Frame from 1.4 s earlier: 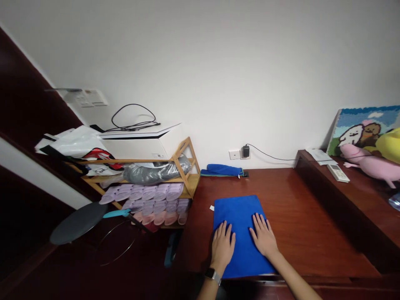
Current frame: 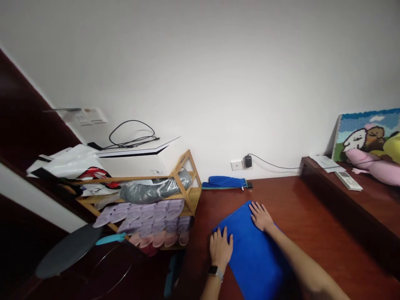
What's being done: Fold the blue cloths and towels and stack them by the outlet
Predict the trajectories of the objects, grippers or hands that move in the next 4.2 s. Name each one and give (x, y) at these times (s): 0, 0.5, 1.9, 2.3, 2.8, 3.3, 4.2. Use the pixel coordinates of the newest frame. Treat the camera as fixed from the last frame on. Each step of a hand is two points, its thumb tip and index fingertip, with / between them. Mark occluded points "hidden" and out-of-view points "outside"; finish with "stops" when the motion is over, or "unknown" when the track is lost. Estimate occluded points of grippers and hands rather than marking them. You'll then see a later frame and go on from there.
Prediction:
blue towel: (250, 248) (258, 260) (254, 251) stops
left hand: (229, 234)/(225, 228) (236, 256)/(237, 240) (269, 225)/(268, 216) (235, 224)/(232, 214) (229, 224)/(226, 214) (276, 231)/(272, 217) (233, 231)/(231, 218)
right hand: (252, 215)/(250, 205) (274, 242)/(276, 228) (271, 223)/(270, 212) (272, 221)/(272, 211) (272, 222)/(272, 211) (273, 225)/(271, 213) (280, 249)/(278, 235)

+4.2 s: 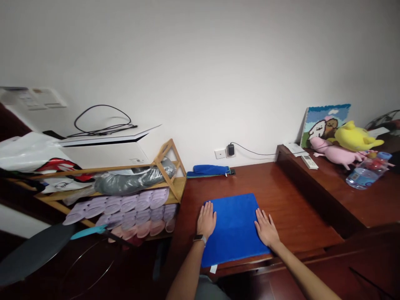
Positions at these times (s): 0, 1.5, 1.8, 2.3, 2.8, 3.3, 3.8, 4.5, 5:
left hand: (217, 212)/(215, 202) (261, 237)/(257, 221) (238, 239)/(233, 225) (210, 246)/(204, 231) (208, 248)/(204, 233) (244, 209)/(241, 200) (210, 209)/(207, 200) (252, 205)/(248, 195) (207, 210)/(205, 201)
right hand: (256, 222)/(255, 211) (260, 238)/(258, 224) (260, 238)/(260, 223) (258, 232)/(258, 219) (249, 203)/(250, 195) stops

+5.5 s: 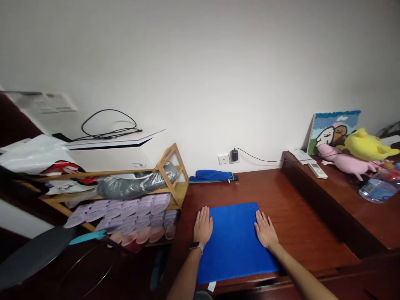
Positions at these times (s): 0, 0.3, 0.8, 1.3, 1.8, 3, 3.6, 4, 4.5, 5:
blue towel: (235, 238) (235, 238) (235, 238) (235, 238) (235, 238) (235, 238) (235, 238) (235, 238) (241, 240) (255, 222)
left hand: (211, 217)/(211, 206) (253, 222)/(250, 210) (210, 232)/(207, 220) (217, 232)/(215, 218) (238, 240)/(233, 225) (251, 257)/(245, 238) (200, 277)/(204, 259) (202, 293)/(205, 271) (187, 259)/(188, 244) (186, 246)/(186, 235)
right hand: (256, 223)/(256, 213) (256, 223)/(256, 213) (256, 223)/(257, 213) (260, 237)/(260, 224) (261, 239)/(261, 225) (264, 253)/(263, 236) (267, 258)/(263, 241) (259, 267)/(256, 248) (253, 254)/(252, 240) (248, 222)/(249, 210)

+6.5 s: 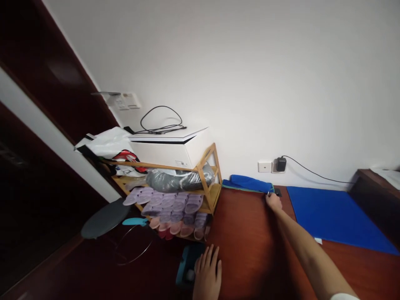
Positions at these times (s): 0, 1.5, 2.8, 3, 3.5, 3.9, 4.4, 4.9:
blue towel: (251, 182) hidden outside (327, 285) (308, 272) (302, 288) (303, 292) (303, 294)

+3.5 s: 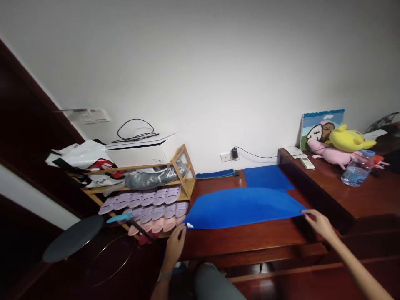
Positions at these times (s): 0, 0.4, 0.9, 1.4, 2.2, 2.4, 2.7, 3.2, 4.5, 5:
blue towel: (244, 207) (246, 221) stops
left hand: (185, 229)/(186, 226) (186, 256)/(191, 250) (186, 262)/(191, 251) (183, 264)/(188, 253) (206, 213)/(205, 205) unknown
right hand: (305, 213)/(303, 213) (306, 234)/(305, 233) (309, 240)/(308, 238) (246, 211)/(243, 204) (219, 211)/(220, 202) (226, 207)/(228, 199) (276, 201)/(279, 194) (280, 200)/(283, 194) (280, 197)/(284, 192) (209, 235)/(210, 221)

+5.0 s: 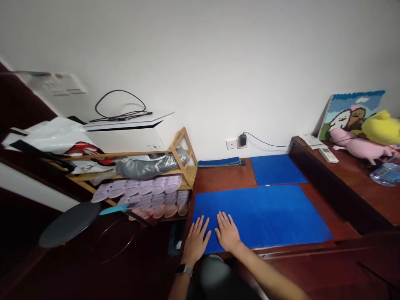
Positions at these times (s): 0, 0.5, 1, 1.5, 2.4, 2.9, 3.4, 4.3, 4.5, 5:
blue towel: (255, 217) (255, 217) (255, 217) (255, 217) (255, 217) (252, 217) (241, 220) (225, 225) stops
left hand: (209, 231)/(208, 218) (208, 229)/(208, 216) (209, 207)/(209, 199) (206, 206)/(204, 197) (323, 242)/(323, 235) (324, 230)/(323, 228) (270, 223)/(264, 222) (184, 257)/(187, 254) (186, 257)/(190, 255) (179, 253)/(182, 251)
right hand: (214, 228)/(215, 213) (322, 226)/(320, 211) (236, 201)/(235, 191) (294, 192)/(294, 186) (299, 189)/(293, 185) (299, 184)/(295, 184) (253, 173)/(251, 175) (198, 197)/(197, 198) (197, 198)/(194, 199) (201, 189)/(202, 188)

